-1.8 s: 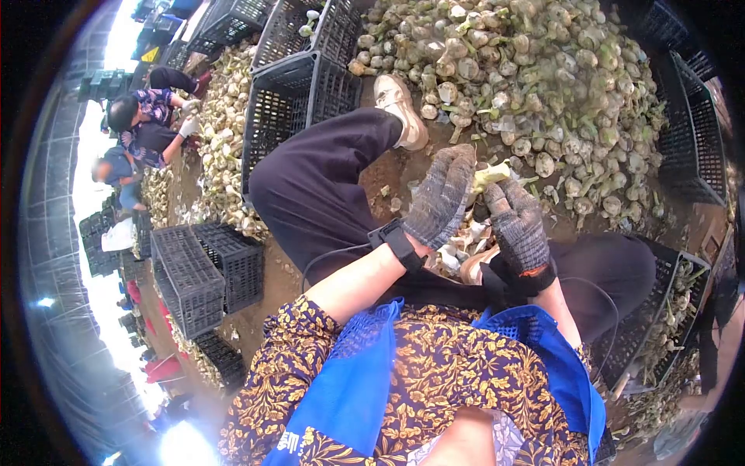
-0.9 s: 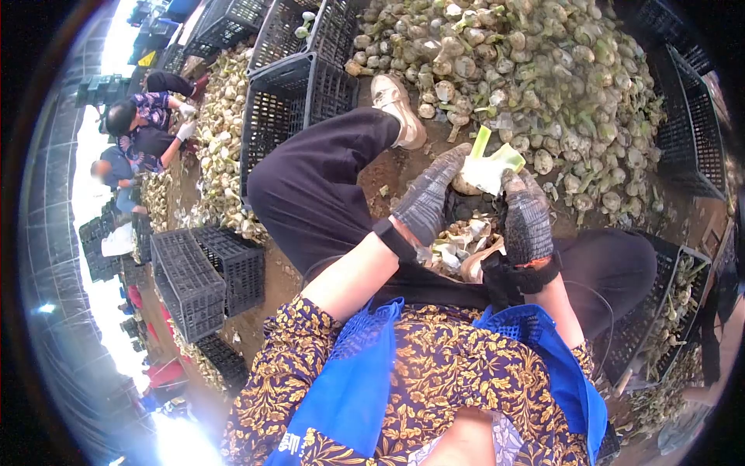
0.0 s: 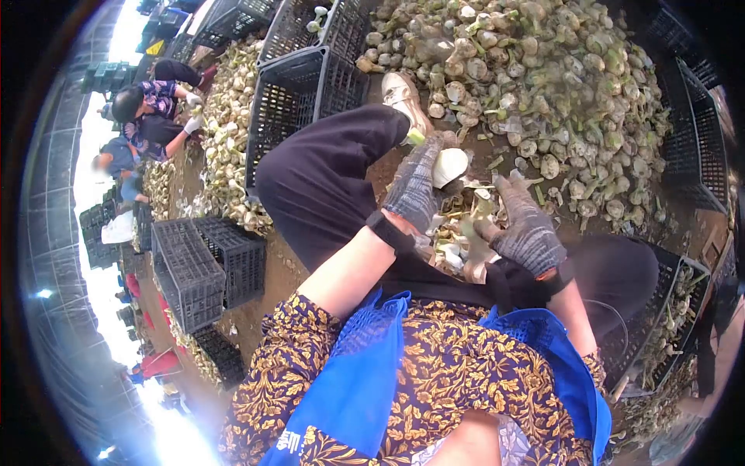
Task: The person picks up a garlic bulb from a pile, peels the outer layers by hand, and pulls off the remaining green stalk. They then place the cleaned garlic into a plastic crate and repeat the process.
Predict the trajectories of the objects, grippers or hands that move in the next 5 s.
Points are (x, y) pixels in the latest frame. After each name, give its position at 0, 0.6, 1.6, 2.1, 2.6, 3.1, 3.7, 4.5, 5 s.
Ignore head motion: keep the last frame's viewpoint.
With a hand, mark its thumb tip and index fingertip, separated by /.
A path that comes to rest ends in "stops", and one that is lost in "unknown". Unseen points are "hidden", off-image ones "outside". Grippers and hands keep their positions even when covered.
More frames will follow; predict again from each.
garlic bulb: (449, 167) (466, 191) (473, 174) (448, 158) outside hidden hidden hidden hidden
garlic bulb: hidden hidden hidden hidden hidden hidden (504, 137) (495, 182) (498, 185)
left hand: (434, 137)/(450, 143) (472, 167)/(478, 162) (465, 153)/(470, 146) (436, 130)/(448, 136) (323, 37)/(341, 30) (433, 91)/(452, 104) (490, 140)/(486, 117) (496, 177)/(495, 155) (491, 169)/(491, 155)
right hand: (494, 201)/(505, 178) (486, 186)/(474, 186) (519, 175)/(523, 164) (489, 204)/(493, 184) (523, 122)/(525, 109) (547, 84)/(550, 76) (532, 120)/(532, 112) (521, 184)/(507, 193) (515, 192)/(506, 191)

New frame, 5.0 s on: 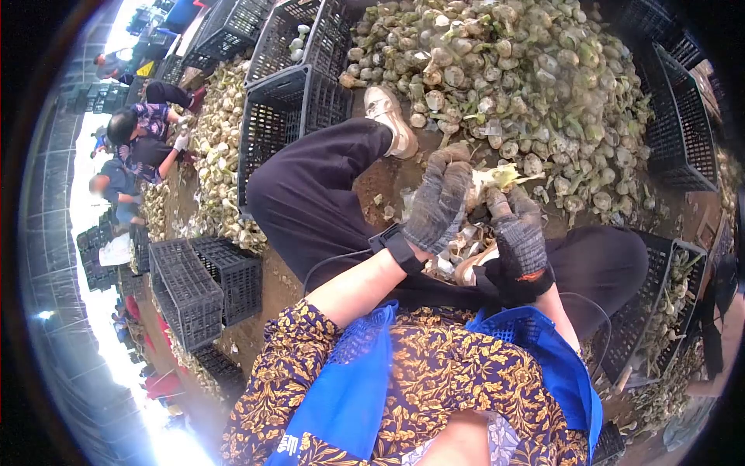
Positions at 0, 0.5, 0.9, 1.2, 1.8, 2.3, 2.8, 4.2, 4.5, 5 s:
garlic bulb: (474, 186) (460, 183) (470, 188) (459, 193) (435, 182) (442, 195) (442, 198) (438, 181) (441, 184) (456, 182)
left hand: (464, 172)/(465, 158) (475, 188)/(455, 154) (460, 170)/(474, 169) (449, 165)/(458, 168) (422, 150)/(432, 147) (443, 170)/(449, 157) (443, 175)/(452, 162) (443, 156)/(434, 154) (446, 172)/(428, 156) (428, 138)/(447, 143)
right hand: (492, 192)/(483, 192) (500, 186)/(496, 184) (513, 179)/(499, 173) (505, 188)/(496, 180) (460, 179)/(462, 178) (456, 204)/(456, 198) (463, 193)/(455, 194) (455, 243)/(455, 218) (452, 227)/(452, 212) (449, 206)/(457, 172)

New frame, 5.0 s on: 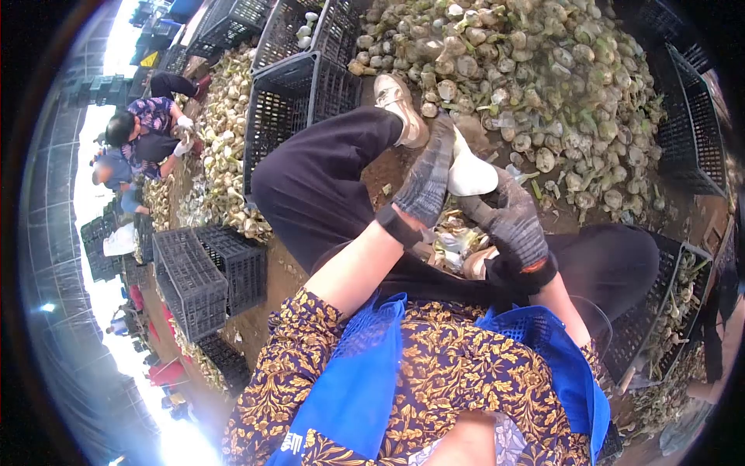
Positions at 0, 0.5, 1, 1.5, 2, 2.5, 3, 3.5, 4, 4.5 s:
garlic bulb: (471, 174) (453, 161) (287, 6) hidden hidden hidden hidden hidden hidden hidden
garlic bulb: hidden hidden hidden hidden (492, 96) (467, 152) (469, 163) (470, 166) (475, 165) (482, 176)
left hand: (444, 127)/(462, 133) (433, 130)/(455, 133) (267, 37)/(296, 28) (434, 108)/(449, 116) (454, 110)/(456, 98) (457, 152)/(457, 132) (462, 157)/(466, 134) (447, 138)/(472, 143) (483, 173)/(469, 140) (477, 161)/(486, 155)
right hand: (465, 198)/(473, 163) (472, 238)/(470, 215) (481, 167)/(482, 150) (551, 73)/(576, 79) (492, 107)/(496, 78) (487, 158)/(482, 160) (484, 168)/(478, 168) (488, 162)/(482, 161) (504, 167)/(496, 168) (510, 166)/(502, 160)

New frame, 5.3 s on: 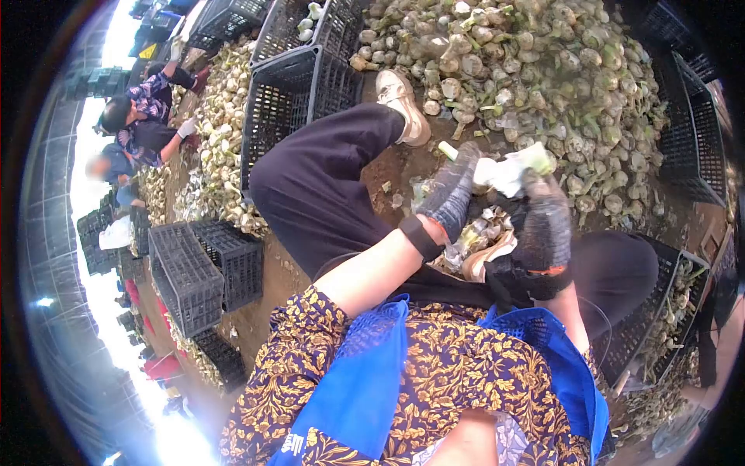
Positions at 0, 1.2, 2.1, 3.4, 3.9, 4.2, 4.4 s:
garlic bulb: (483, 172) (462, 183) (468, 173) (280, 99) hidden hidden hidden
garlic bulb: hidden hidden hidden hidden hidden (502, 93) (486, 121)
left hand: (470, 145)/(482, 158) (477, 178)/(451, 122) (459, 153)/(465, 127) (287, 64)/(280, 57) (397, 86)/(405, 75) (462, 102)/(459, 92) (474, 109)/(474, 101)
right hand: (535, 172)/(522, 163) (482, 189)/(482, 178) (480, 161)/(474, 167) (505, 164)/(508, 163) (511, 101)/(521, 89) (520, 92)/(516, 88) (512, 110)/(503, 108)

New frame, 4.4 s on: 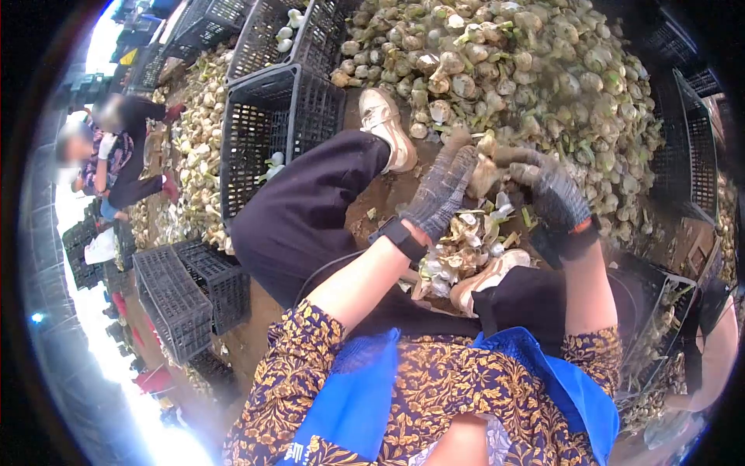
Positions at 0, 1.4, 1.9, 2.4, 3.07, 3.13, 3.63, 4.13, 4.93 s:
garlic bulb: (483, 172) (481, 230) (476, 230) (471, 239) (464, 248) (464, 247) (463, 234) (456, 226) (453, 227)
left hand: (470, 160)/(469, 145) (481, 223)/(476, 201) (480, 233)/(478, 208) (456, 202)/(471, 210) (473, 227)/(478, 208) (470, 224)/(476, 207) (464, 217)/(461, 194) (450, 205)/(455, 190) (440, 190)/(448, 194)
right hand: (512, 166)/(502, 159) (509, 228)/(501, 216) (505, 236)/(507, 222) (523, 237)/(509, 224) (469, 244)/(463, 235) (468, 246)/(462, 235) (478, 249)/(477, 230) (483, 240)/(482, 220) (502, 230)/(500, 220)

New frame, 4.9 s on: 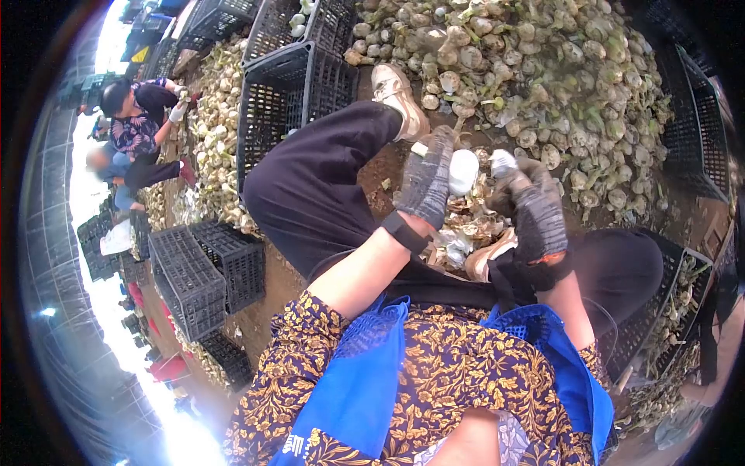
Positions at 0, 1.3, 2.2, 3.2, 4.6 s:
garlic bulb: hidden (432, 71) (522, 180) (510, 182) (471, 168)
left hand: (447, 135)/(455, 140) (460, 83)/(436, 71) (514, 168)/(520, 158) (522, 185)/(513, 153) (451, 130)/(473, 143)
right hand: (510, 171)/(509, 165) (486, 167)/(480, 171) (534, 176)/(524, 173) (542, 185)/(533, 178) (515, 220)/(528, 188)

